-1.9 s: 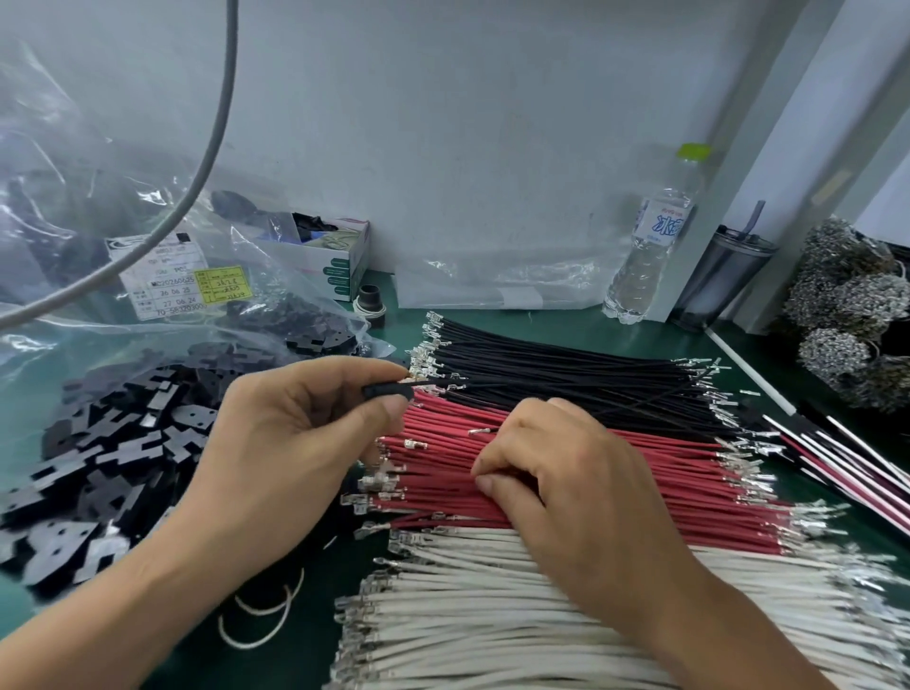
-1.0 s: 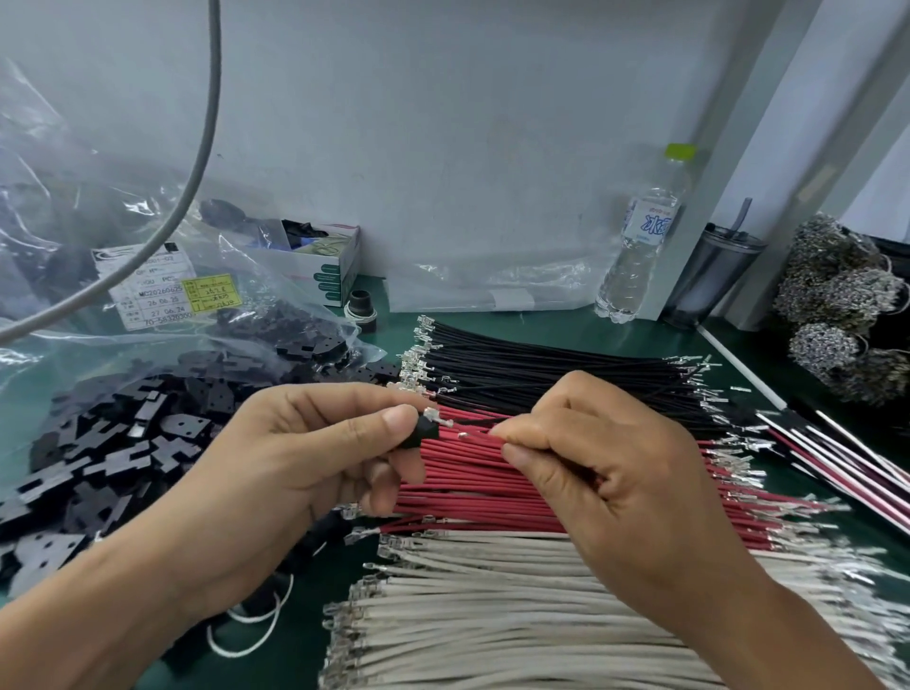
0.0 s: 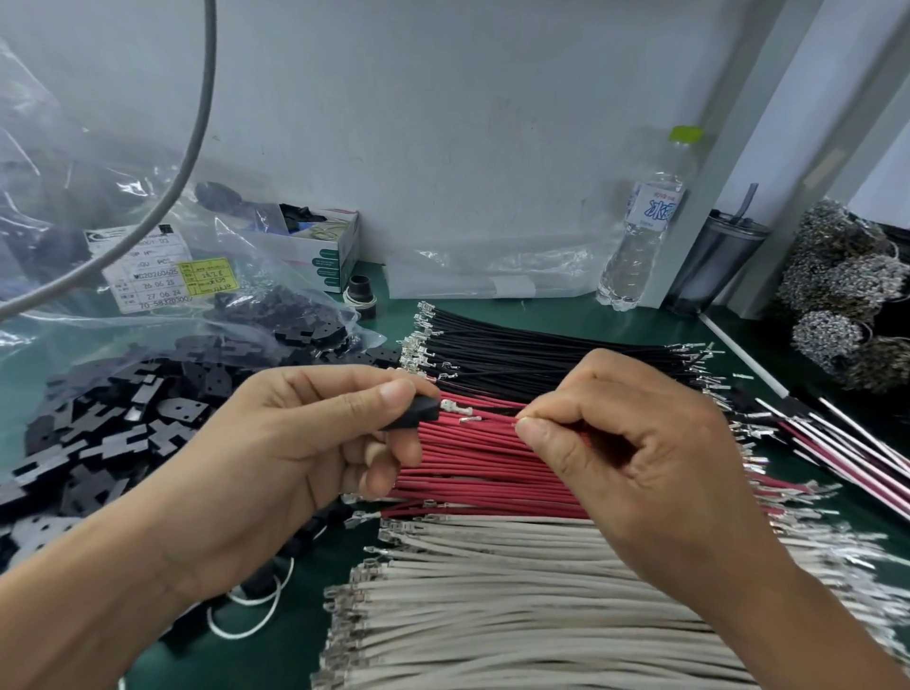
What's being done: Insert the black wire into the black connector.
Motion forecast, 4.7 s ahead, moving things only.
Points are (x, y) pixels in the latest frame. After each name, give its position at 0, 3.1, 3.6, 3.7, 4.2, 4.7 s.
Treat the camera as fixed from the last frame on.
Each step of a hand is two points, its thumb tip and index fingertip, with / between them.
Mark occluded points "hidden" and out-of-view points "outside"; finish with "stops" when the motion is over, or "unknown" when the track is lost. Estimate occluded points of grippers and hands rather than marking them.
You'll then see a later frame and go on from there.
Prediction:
black connector: (418, 411) hidden (468, 509) (481, 505) (495, 498) (486, 490)
red wire: (754, 479) hidden (792, 596) (804, 602) (811, 588) (812, 589)
black wire: hidden hidden (718, 479) (738, 488) (752, 489) hidden

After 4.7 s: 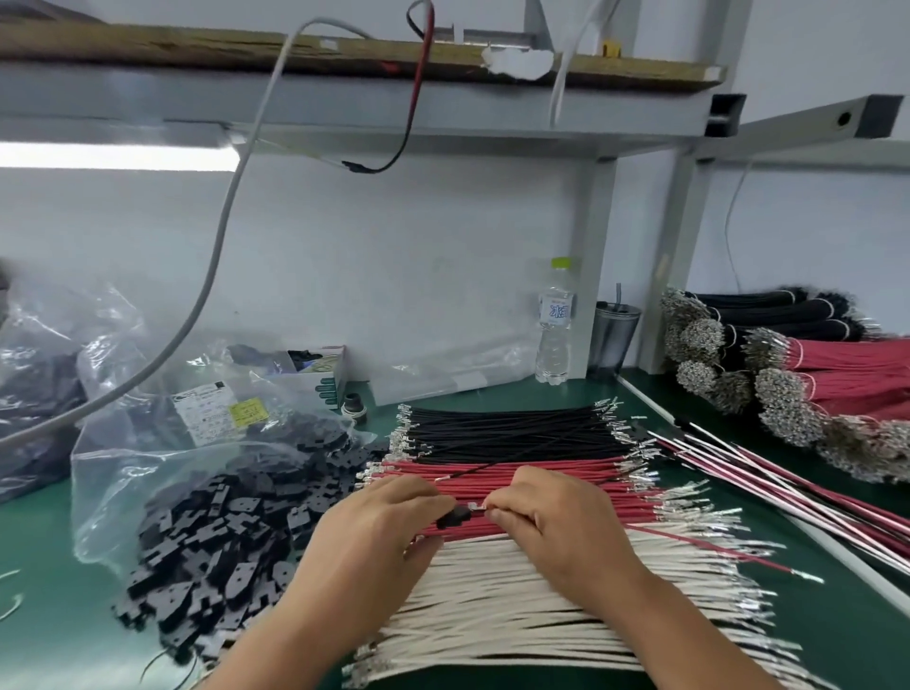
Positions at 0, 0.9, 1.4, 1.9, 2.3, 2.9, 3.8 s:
red wire: (647, 531) (653, 540) (646, 546) (652, 555) (479, 523) hidden hidden
left hand: (444, 569)/(460, 519) (448, 524)/(452, 508) (445, 536)/(455, 520) (449, 527)/(452, 514) (440, 518)/(437, 515) unknown
right hand: (486, 504)/(481, 507) (493, 506)/(492, 508) (492, 518)/(482, 517) (494, 518)/(484, 515) (476, 526)/(472, 507) unknown

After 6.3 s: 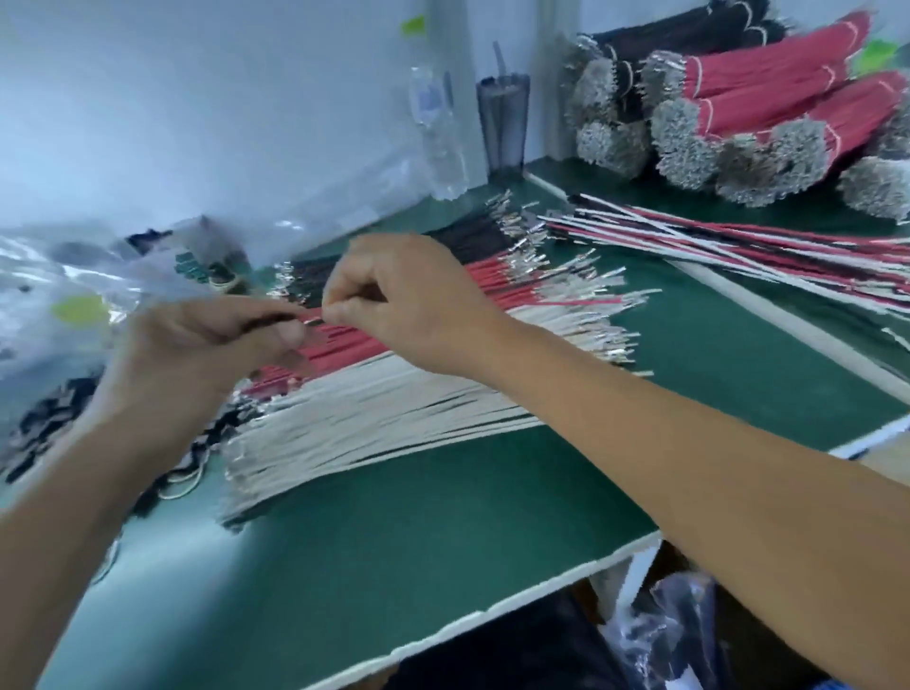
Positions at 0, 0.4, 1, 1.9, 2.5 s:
black connector: hidden (259, 349) (288, 327) (231, 322) (221, 316)
red wire: hidden (484, 306) (481, 275) hidden hidden
black wire: hidden hidden hidden (285, 287) (265, 291)
white wire: hidden hidden hidden (332, 283) (275, 296)

